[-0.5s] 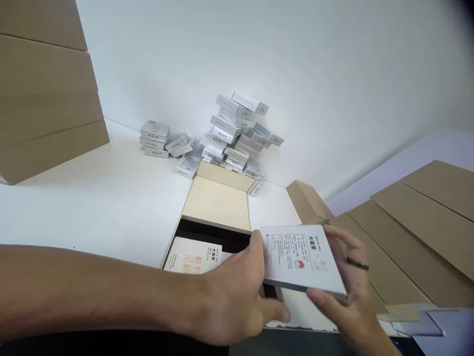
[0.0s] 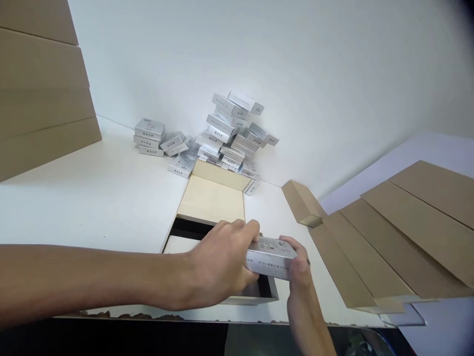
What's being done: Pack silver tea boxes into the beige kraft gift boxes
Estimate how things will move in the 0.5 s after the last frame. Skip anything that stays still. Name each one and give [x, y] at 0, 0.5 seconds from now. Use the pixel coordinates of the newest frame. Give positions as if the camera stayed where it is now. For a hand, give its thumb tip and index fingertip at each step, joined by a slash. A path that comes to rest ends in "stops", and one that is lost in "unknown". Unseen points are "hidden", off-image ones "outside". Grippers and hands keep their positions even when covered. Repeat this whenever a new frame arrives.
silver tea box: [271, 257] [246, 278]
left hand: [253, 270]/[256, 249] [245, 269]/[237, 269]
right hand: [294, 254]/[282, 241] [248, 306]/[245, 249]

